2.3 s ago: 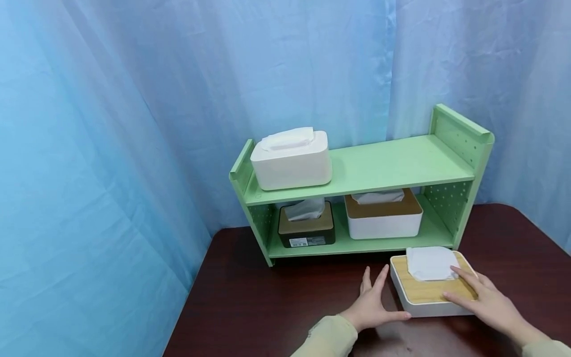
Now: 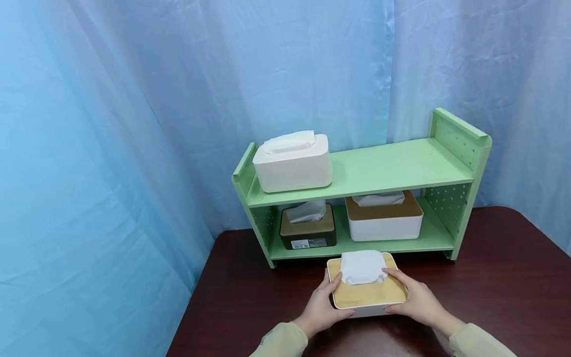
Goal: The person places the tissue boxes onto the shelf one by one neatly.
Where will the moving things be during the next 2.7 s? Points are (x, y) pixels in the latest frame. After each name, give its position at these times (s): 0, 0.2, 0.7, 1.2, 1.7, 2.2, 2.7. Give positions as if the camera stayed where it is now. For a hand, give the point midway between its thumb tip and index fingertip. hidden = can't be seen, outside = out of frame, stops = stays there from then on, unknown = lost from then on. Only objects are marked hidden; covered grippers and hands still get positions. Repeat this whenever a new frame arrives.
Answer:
white tissue box with light bamboo lid: (367, 285) (368, 272) (371, 241) (375, 211) (378, 208) (384, 198) (391, 186)
left hand: (352, 288) (352, 277) (350, 251) (351, 225) (355, 219) (362, 210) (365, 186)
right hand: (386, 288) (387, 276) (394, 248) (401, 220) (402, 216) (408, 206) (416, 179)

